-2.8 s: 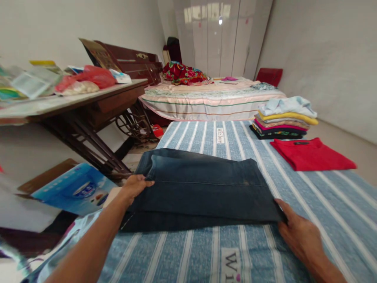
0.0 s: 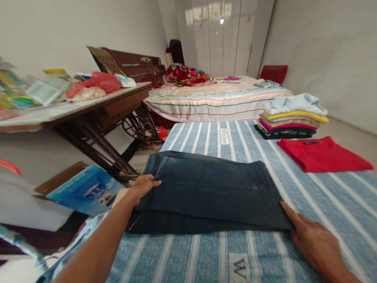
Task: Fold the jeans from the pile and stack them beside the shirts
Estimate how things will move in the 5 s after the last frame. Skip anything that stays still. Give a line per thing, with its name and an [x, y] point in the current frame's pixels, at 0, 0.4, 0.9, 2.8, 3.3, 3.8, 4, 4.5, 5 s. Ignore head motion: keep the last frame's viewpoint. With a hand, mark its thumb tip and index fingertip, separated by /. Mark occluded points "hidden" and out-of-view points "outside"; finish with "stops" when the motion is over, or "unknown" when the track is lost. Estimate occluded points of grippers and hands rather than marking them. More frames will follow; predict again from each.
dark blue jeans: [209, 194] [208, 194] [209, 194] [209, 195] [208, 194] [208, 194] [209, 190] [213, 178] [218, 182]
left hand: [163, 182]/[156, 183] [163, 182]/[157, 182] [163, 179]/[159, 175] unknown
right hand: [297, 225]/[282, 204] [298, 224]/[283, 204] [297, 224]/[283, 204] [268, 181]/[271, 189] [266, 178]/[269, 188] [264, 181]/[264, 181] [267, 179]/[267, 178] [283, 201]/[278, 201] [271, 208]/[268, 216]

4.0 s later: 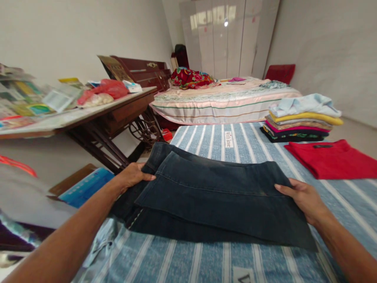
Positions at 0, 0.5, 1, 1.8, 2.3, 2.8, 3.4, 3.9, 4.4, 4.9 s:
dark blue jeans: [212, 197] [217, 184] [222, 187] [222, 189] stops
left hand: [158, 180]/[158, 174] [174, 138]/[173, 133] [210, 162]/[204, 153] [222, 167]/[214, 160] [227, 172]/[220, 163] [228, 172]/[220, 164] [230, 174]/[223, 166] [284, 232]/[273, 203] [303, 257]/[289, 221] [305, 262]/[292, 223]
right hand: [274, 187]/[274, 185] [292, 212]/[287, 211] [279, 219]/[276, 227] [282, 200]/[280, 199] [278, 197]/[284, 197] [279, 193]/[280, 195] [282, 196]/[285, 203] [284, 198]/[286, 204] [284, 198]/[284, 198] [287, 199]/[286, 193]

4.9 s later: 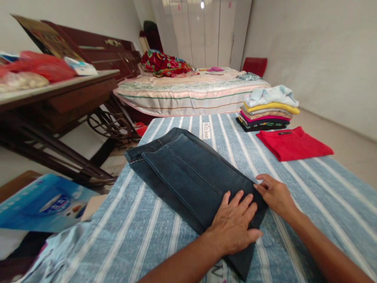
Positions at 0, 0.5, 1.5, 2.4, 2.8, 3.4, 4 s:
left hand: [268, 238]/[259, 206] [268, 238]/[258, 206] [225, 209]/[216, 188] [165, 181]/[159, 176] [166, 178]/[157, 177] [166, 180]/[160, 180] [162, 174]/[157, 176]
right hand: [256, 184]/[255, 179] [255, 186]/[255, 181] [254, 186]/[255, 185] [244, 179]/[249, 185] [238, 176]/[245, 181] [226, 167]/[234, 173] [217, 159]/[220, 164]

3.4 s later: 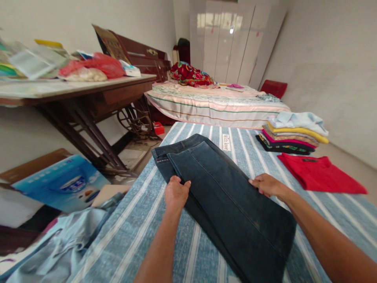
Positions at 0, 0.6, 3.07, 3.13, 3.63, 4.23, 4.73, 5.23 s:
left hand: [188, 181]/[182, 181] [185, 175]/[180, 176] [177, 159]/[175, 156] [177, 158]/[174, 154] [204, 161]/[198, 155] stops
right hand: [248, 181]/[257, 190] [239, 171]/[241, 177] [237, 173]/[235, 175] [237, 173]/[235, 175] [234, 171]/[236, 175] [238, 168]/[241, 180] [242, 177]/[249, 185] [250, 181]/[257, 189]

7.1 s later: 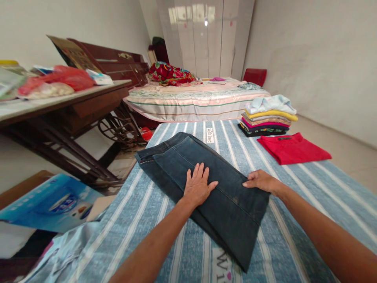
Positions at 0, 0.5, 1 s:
left hand: [217, 182]/[209, 169] [239, 218]/[230, 190] [249, 236]/[238, 202]

